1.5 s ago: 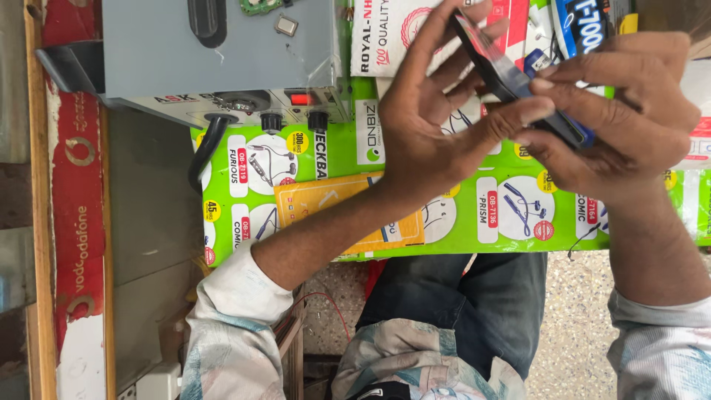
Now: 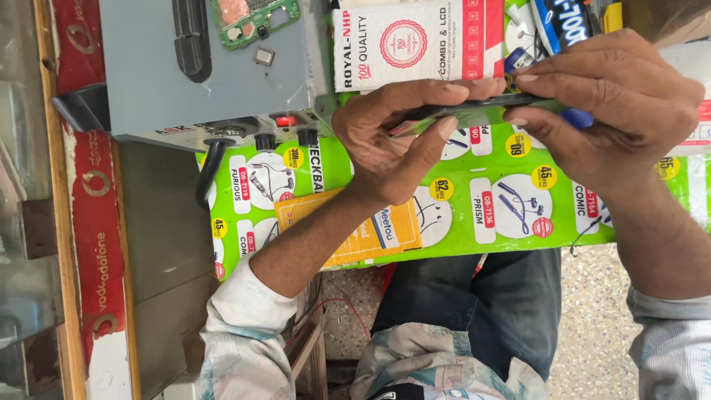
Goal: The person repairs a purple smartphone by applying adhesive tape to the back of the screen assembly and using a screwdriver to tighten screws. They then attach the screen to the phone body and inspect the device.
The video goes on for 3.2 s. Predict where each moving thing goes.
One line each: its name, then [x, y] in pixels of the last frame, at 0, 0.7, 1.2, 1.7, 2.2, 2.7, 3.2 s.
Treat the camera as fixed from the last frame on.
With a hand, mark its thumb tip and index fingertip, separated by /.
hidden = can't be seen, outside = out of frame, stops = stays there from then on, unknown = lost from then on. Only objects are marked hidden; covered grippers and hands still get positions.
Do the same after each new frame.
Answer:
smartphone with black screen: [494, 108] [488, 112] [488, 119] [486, 119] [490, 127] stops
left hand: [447, 122]/[455, 102] [467, 123]/[471, 93] [475, 124]/[479, 95] [484, 116]/[493, 89] [478, 110]/[480, 79] [484, 115]/[487, 77] [477, 117]/[478, 83]
right hand: [504, 116]/[533, 80] [504, 119]/[529, 87] [503, 126]/[521, 105] [496, 121]/[519, 96] [499, 122]/[519, 100] [507, 120]/[521, 110] [520, 123]/[521, 114]

